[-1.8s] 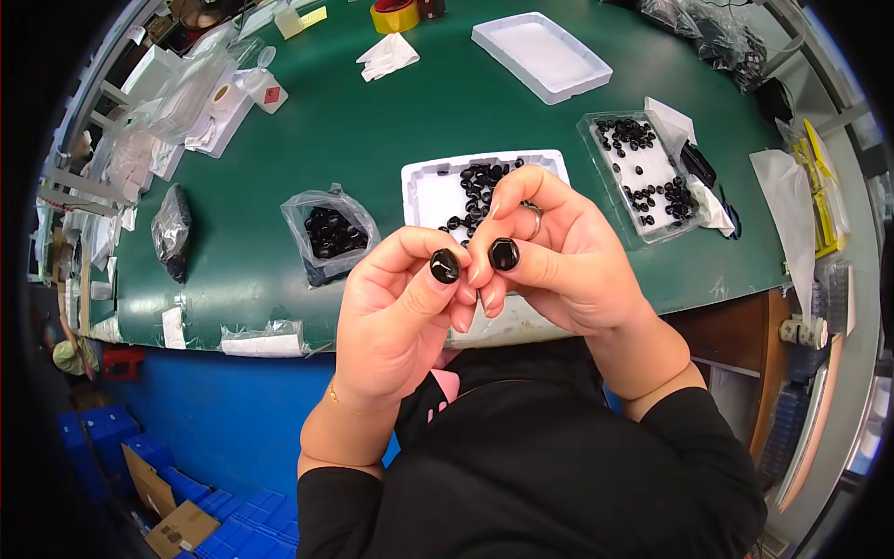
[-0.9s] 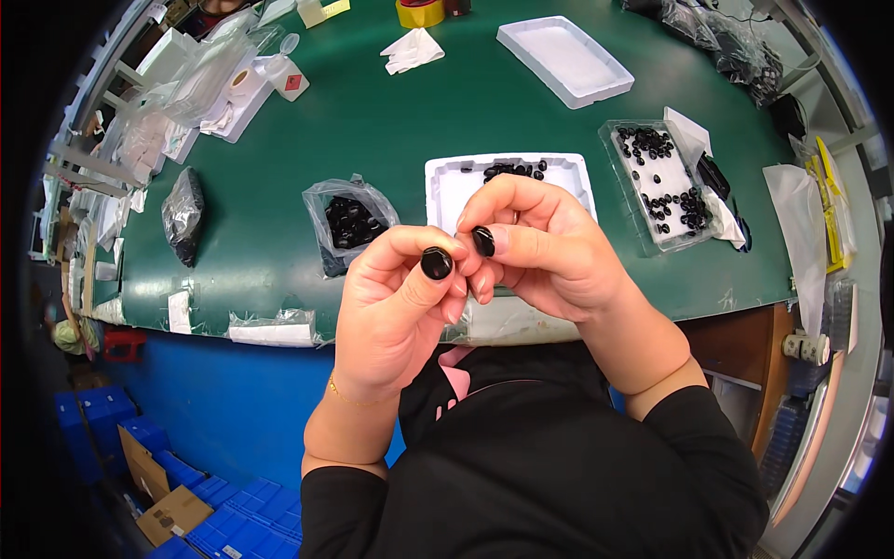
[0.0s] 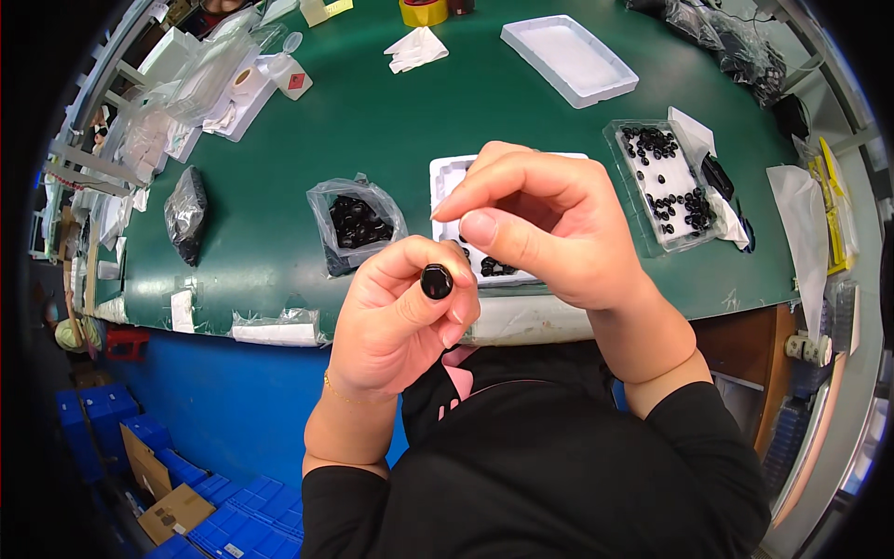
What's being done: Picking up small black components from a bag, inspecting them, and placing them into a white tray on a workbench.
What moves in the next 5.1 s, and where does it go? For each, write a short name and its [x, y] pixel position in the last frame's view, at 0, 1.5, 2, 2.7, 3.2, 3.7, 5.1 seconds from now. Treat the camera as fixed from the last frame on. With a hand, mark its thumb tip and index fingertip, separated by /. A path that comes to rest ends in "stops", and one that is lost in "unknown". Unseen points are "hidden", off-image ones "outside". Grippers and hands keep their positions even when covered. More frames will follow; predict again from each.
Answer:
glossy black oval component: [436, 281] [444, 255] [443, 254] [460, 256] [465, 257] [464, 256] [455, 268]
left hand: [431, 284]/[456, 280] [413, 256]/[427, 259] [428, 259]/[438, 256] [424, 251]/[445, 261] [436, 256]/[449, 260] unknown
right hand: [470, 228]/[445, 214] [468, 242]/[456, 251] [465, 245]/[457, 254] unknown

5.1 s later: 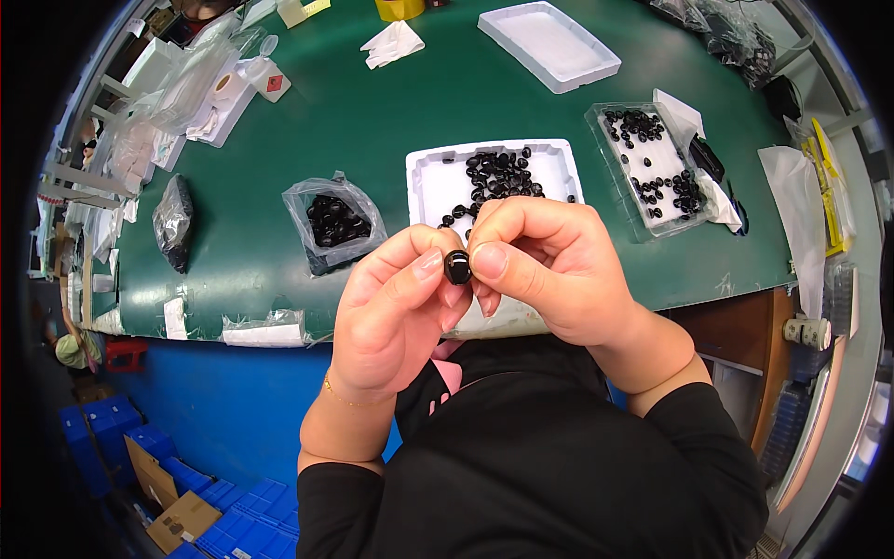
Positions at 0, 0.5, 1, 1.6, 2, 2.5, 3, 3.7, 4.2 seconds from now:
glossy black oval component: [458, 267] [459, 264] [467, 258] [468, 254] [472, 252] [463, 269] [319, 210] hidden hidden
left hand: [425, 252]/[453, 269] [425, 252]/[445, 272] [420, 249]/[455, 262] [435, 257]/[455, 260] [462, 273]/[448, 246] [455, 276]/[445, 253] [319, 213]/[316, 210] [446, 223]/[448, 218] [459, 255]/[455, 226]
right hand: [485, 260]/[478, 275] [479, 280]/[461, 248] [473, 289]/[459, 234] [474, 282]/[460, 231] [472, 280]/[464, 253] [463, 292]/[470, 264] [502, 195]/[498, 187] [488, 207]/[485, 202] [498, 243]/[495, 191]

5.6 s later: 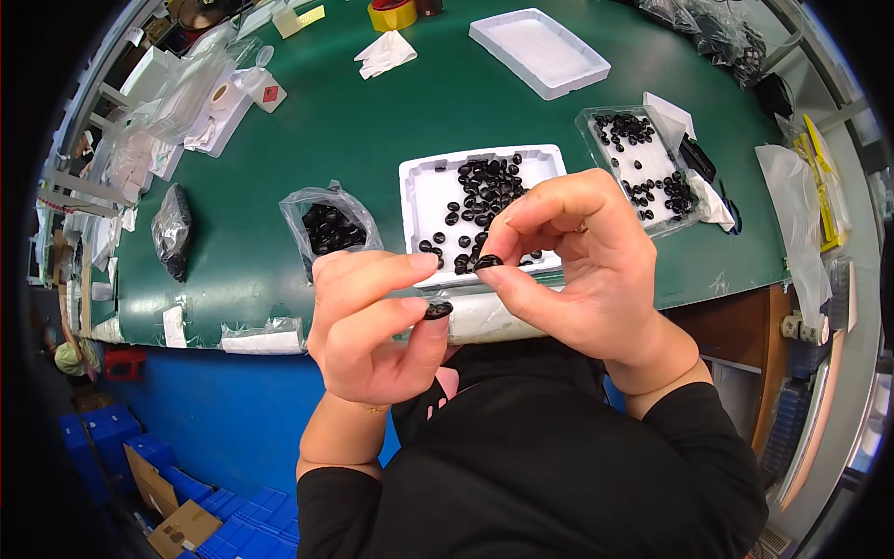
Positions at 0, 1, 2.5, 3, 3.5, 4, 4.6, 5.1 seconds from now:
glossy black oval component: [437, 310] [445, 342] [453, 330] [496, 325] [430, 275] [430, 276] [433, 275] [296, 210]
glossy black oval component: [487, 263] [483, 277] [503, 264] [505, 261] [506, 259] [507, 266] [488, 243] hidden
left hand: [445, 297]/[422, 304] [456, 334]/[417, 323] [458, 321]/[429, 327] [481, 316]/[465, 322] [430, 278]/[422, 262] [426, 276]/[450, 267] [431, 274]/[446, 269] [294, 219]/[288, 210]
right hand: [492, 268]/[520, 213] [489, 285]/[498, 250] [503, 274]/[512, 232] [499, 269]/[508, 242] [513, 253]/[497, 234] [514, 258]/[490, 245] [500, 235]/[474, 226] [367, 214]/[348, 207]

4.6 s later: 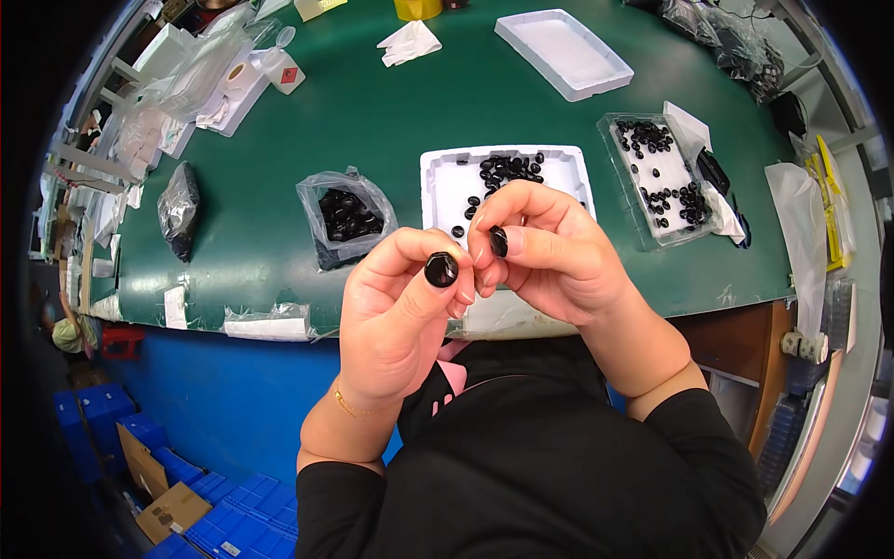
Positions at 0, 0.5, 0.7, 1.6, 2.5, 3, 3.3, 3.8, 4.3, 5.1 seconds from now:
glossy black oval component: [441, 270] [305, 195] hidden hidden hidden hidden hidden hidden hidden hidden
glossy black oval component: hidden hidden hidden [464, 215] [463, 267] [460, 276] [458, 276] stops
glossy black oval component: hidden hidden hidden [492, 217] [499, 266] [484, 280] [483, 282] [482, 290] [479, 295] [481, 309]
left hand: [440, 269]/[455, 264] [303, 204]/[297, 194] [316, 209]/[313, 193] [443, 230]/[452, 219] [459, 282]/[440, 246] [456, 288]/[442, 259] [455, 285]/[431, 244] [454, 289]/[437, 260] [433, 281]/[434, 259] [446, 286]/[442, 268]
right hand: [512, 234]/[486, 222] [376, 204]/[358, 195] [428, 176]/[414, 166] [500, 228]/[494, 207] [505, 283]/[504, 251] [492, 295]/[490, 265] [490, 297]/[487, 271] [489, 305]/[483, 274] [485, 311]/[478, 279] [495, 311]/[436, 261]

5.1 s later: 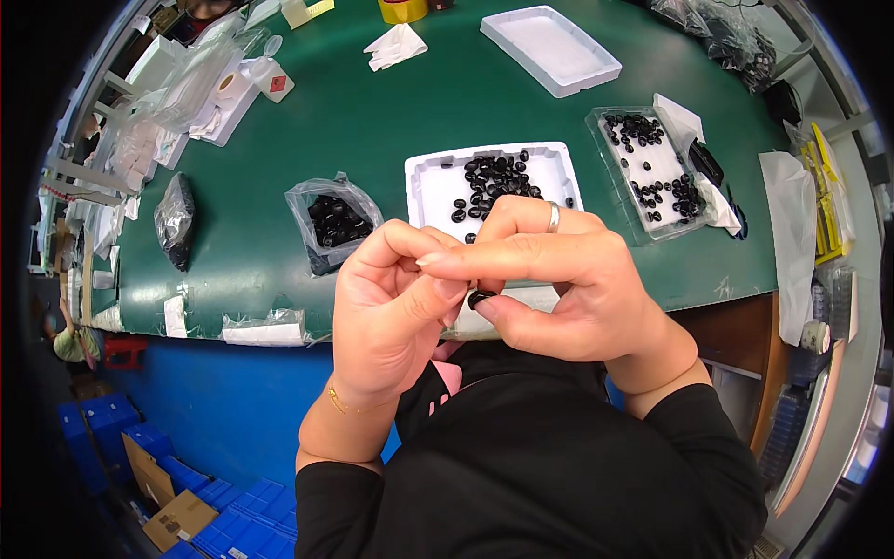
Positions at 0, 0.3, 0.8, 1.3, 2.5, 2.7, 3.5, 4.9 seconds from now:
glossy black oval component: [450, 270] [452, 271] [469, 279] [449, 261] [464, 280] [458, 280] [437, 266] [450, 220]
glossy black oval component: [481, 299] [484, 293] [485, 308] [516, 286] [500, 267] [500, 269] [507, 252] hidden
left hand: [446, 278]/[440, 261] [442, 276]/[437, 260] [450, 280]/[431, 261] [440, 271]/[423, 248] [465, 280]/[437, 262] [456, 283]/[442, 266] [434, 270]/[452, 260] [445, 224]/[448, 214]
right hand: [495, 302]/[434, 252] [500, 299]/[448, 198] [501, 306]/[442, 241] [520, 296]/[483, 256] [503, 272]/[508, 235] [506, 271]/[506, 237] [509, 246]/[499, 230] [461, 236]/[456, 224]

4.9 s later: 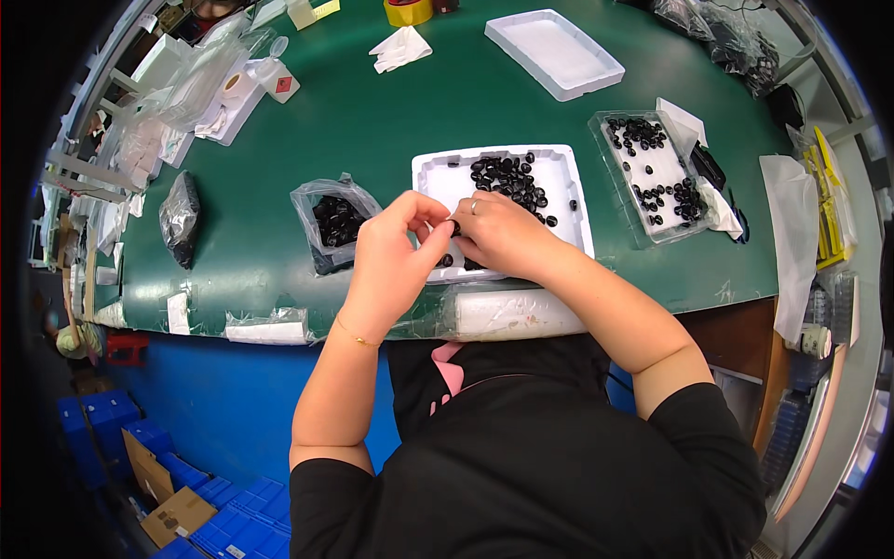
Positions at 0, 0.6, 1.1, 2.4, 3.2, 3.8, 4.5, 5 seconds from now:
glossy black oval component: [453, 228] [460, 266] [468, 283] [310, 208] hidden hidden hidden hidden
glossy black oval component: hidden [490, 234] [499, 269] hidden hidden hidden hidden hidden
glossy black oval component: hidden hidden hidden hidden hidden [458, 259] [459, 277] [442, 275]
glossy black oval component: hidden hidden hidden hidden [461, 241] [501, 251] [491, 266] [509, 261]
left hand: [447, 231]/[451, 221] [456, 276]/[452, 252] [460, 290]/[443, 268] [304, 218]/[298, 202] [432, 260]/[435, 257] [453, 268]/[456, 240] [451, 283]/[439, 257] [436, 273]/[461, 260]
right hand: [463, 242]/[459, 230] [494, 244]/[490, 224] [503, 280]/[507, 237] [369, 213]/[354, 214] [470, 242]/[467, 238] [506, 254]/[496, 207] [497, 271]/[492, 223] [512, 257]/[488, 208]

